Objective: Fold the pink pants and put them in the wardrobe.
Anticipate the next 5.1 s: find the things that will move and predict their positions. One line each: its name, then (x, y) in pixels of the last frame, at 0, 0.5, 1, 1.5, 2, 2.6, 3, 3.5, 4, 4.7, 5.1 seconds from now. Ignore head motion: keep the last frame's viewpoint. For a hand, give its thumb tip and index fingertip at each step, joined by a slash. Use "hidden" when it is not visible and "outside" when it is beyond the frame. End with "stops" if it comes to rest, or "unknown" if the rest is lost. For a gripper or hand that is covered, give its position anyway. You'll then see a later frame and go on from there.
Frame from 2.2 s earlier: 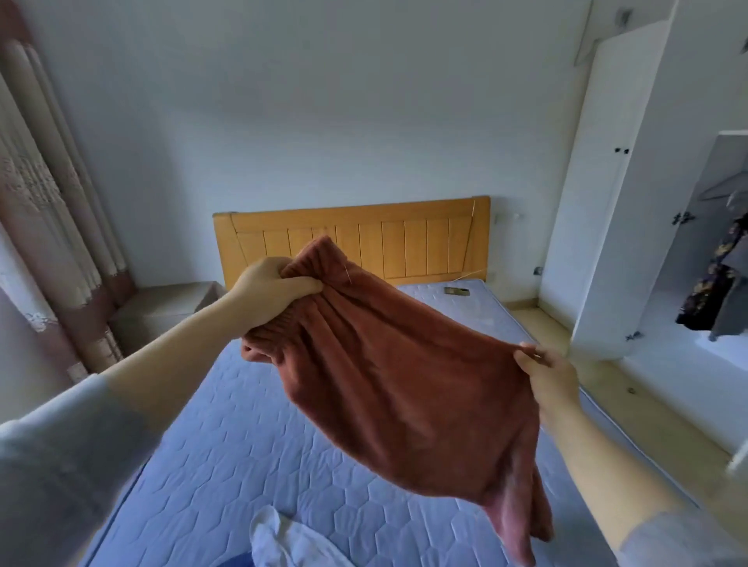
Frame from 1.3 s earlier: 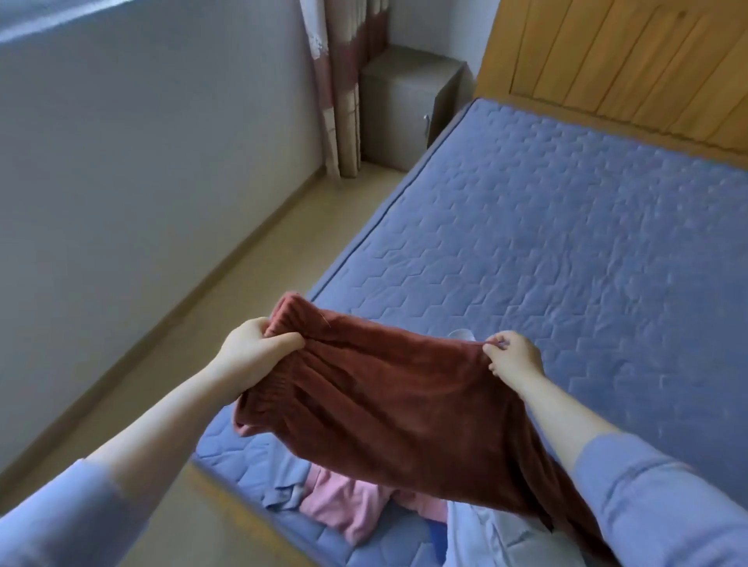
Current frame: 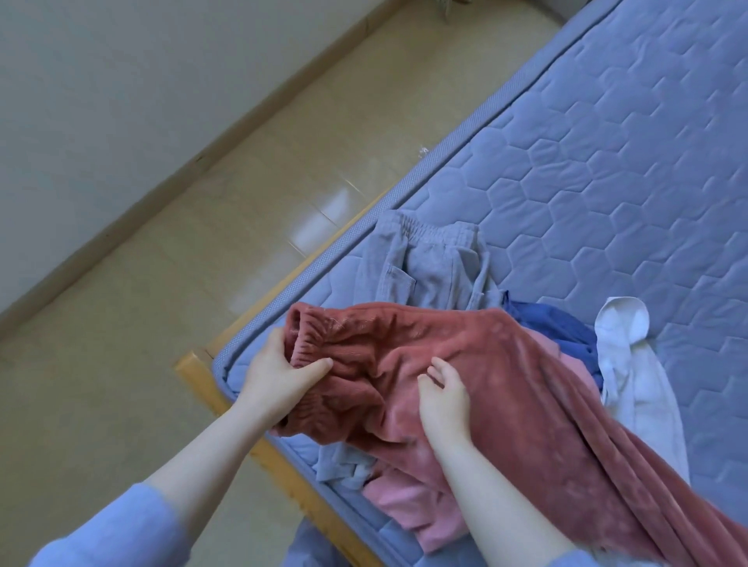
pink velvet pants: (503, 409) (523, 430) (539, 416) (566, 437) (591, 476) (591, 476) (584, 456) (594, 457) (622, 488) (643, 481) (697, 522)
left hand: (329, 359)/(306, 343) (369, 379)/(350, 357) (398, 377)/(371, 356) (531, 429)/(508, 428) (602, 489)/(615, 495) outside (701, 544)/(690, 523) (693, 522)/(688, 514) (715, 465)/(697, 459) (729, 458)/(710, 442) outside
right hand: (423, 376)/(428, 359) (445, 384)/(447, 366) (529, 443)/(524, 431) (575, 466)/(565, 452) (644, 537)/(638, 520) outside outside outside outside outside outside

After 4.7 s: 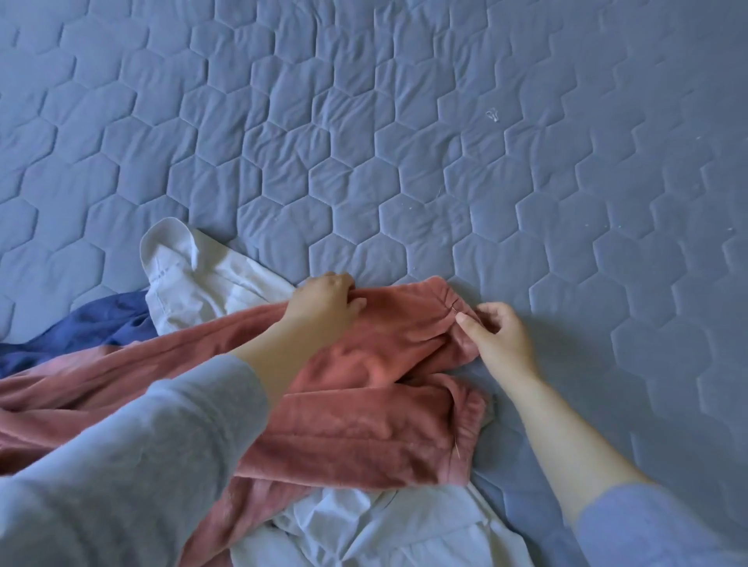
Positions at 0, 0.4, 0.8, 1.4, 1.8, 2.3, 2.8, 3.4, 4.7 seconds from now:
pink velvet pants: (298, 397) (349, 398) (362, 406) (310, 354) (275, 403) (259, 417) (267, 437) (324, 436) (374, 375)
left hand: (360, 295)/(347, 292) (423, 277)/(423, 270) (437, 282)/(431, 276) (442, 326)/(439, 314) (399, 467)/(405, 440) (408, 446)/(407, 418) (444, 441)/(447, 436) (433, 293)/(433, 290) (422, 263)/(421, 261)
right hand: (458, 314)/(468, 313) (491, 339)/(509, 354) (470, 327)/(493, 348) (500, 382)/(516, 360) (459, 474)/(469, 457) (451, 457)/(463, 451) (487, 459)/(505, 419) (504, 353)/(509, 371) (460, 316)/(480, 327)

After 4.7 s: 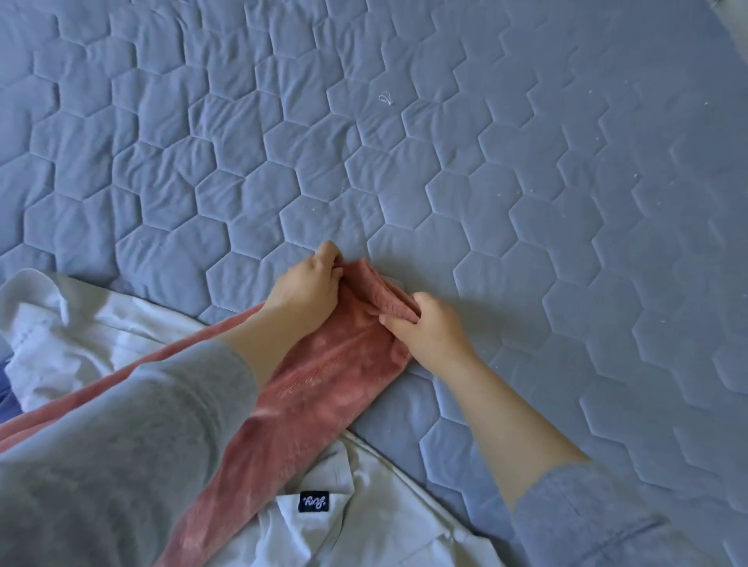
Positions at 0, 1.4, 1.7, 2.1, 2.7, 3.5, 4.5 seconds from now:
pink velvet pants: (286, 403) (126, 481) (79, 503) outside outside (84, 449) outside
left hand: (333, 266)/(333, 263) (174, 340)/(157, 350) (168, 360)/(128, 382) (26, 437)/(23, 414) (49, 387)/(49, 391) (294, 353)/(290, 341) outside
right hand: (382, 315)/(406, 322) (288, 312)/(310, 294) (307, 290)/(332, 280) (101, 419)/(109, 375) (273, 327)/(297, 278) (359, 315)/(385, 312) outside

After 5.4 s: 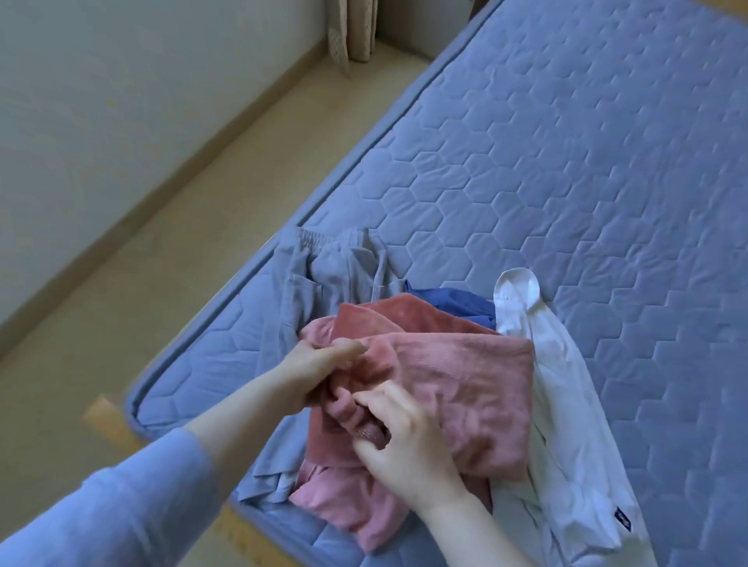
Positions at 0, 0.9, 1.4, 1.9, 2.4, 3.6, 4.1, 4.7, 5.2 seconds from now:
pink velvet pants: (432, 386) (412, 388) (419, 401) (444, 400) (458, 389) (440, 396) (449, 397) outside hidden
left hand: (366, 353)/(357, 364) (358, 372)/(344, 351) (375, 402)/(371, 381) (391, 383)/(385, 366) (395, 358)/(385, 359) (379, 368)/(362, 378) (387, 379)/(370, 376) (542, 355)/(482, 334) unknown
right hand: (362, 430)/(349, 400) (419, 362)/(424, 343) (443, 389)/(449, 381) (506, 370)/(509, 374) (531, 316)/(550, 348) (431, 491)/(446, 411) (500, 407)/(511, 416) (741, 393)/(741, 410) unknown

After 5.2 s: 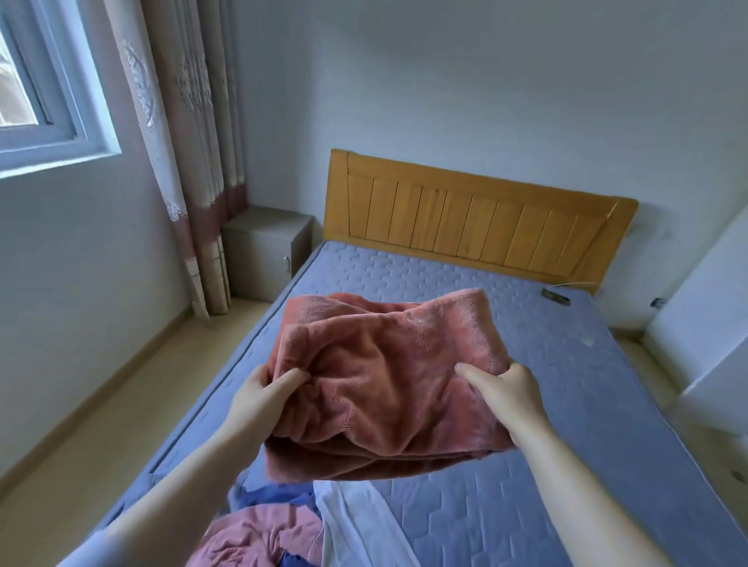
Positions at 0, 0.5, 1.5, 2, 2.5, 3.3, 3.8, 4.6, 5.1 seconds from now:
pink velvet pants: (388, 383) (486, 267) hidden hidden hidden hidden hidden outside outside
left hand: (306, 374)/(301, 372) (347, 218)/(358, 213) unknown
right hand: (456, 365)/(469, 373) (637, 272)/(655, 280) unknown

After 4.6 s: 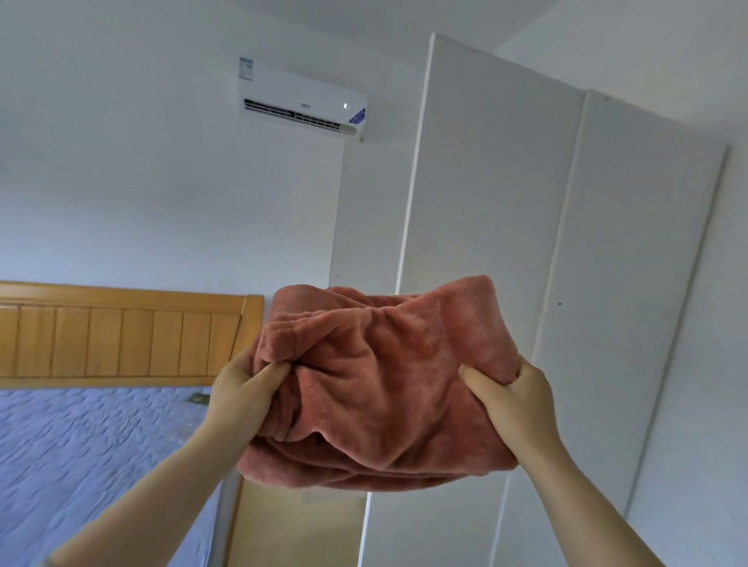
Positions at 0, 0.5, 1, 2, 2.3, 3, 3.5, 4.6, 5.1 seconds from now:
pink velvet pants: (383, 386) (292, 339) (285, 300) (354, 270) (380, 259) (422, 256) (444, 257) stops
left hand: (287, 361)/(291, 347) (221, 323)/(222, 322) (236, 287)/(236, 286) (327, 261)/(331, 262) (355, 253)/(358, 253) (406, 248)/(409, 250) (425, 247)/(428, 249) (431, 251)/(432, 259) (433, 264)/(441, 250)
right hand: (461, 369)/(474, 372) (341, 321)/(350, 321) (323, 288)/(331, 290) (378, 259)/(383, 260) (403, 251)/(406, 253) (440, 245)/(441, 246) (460, 241)/(463, 244) (458, 265)/(459, 261) (426, 265)/(437, 246)

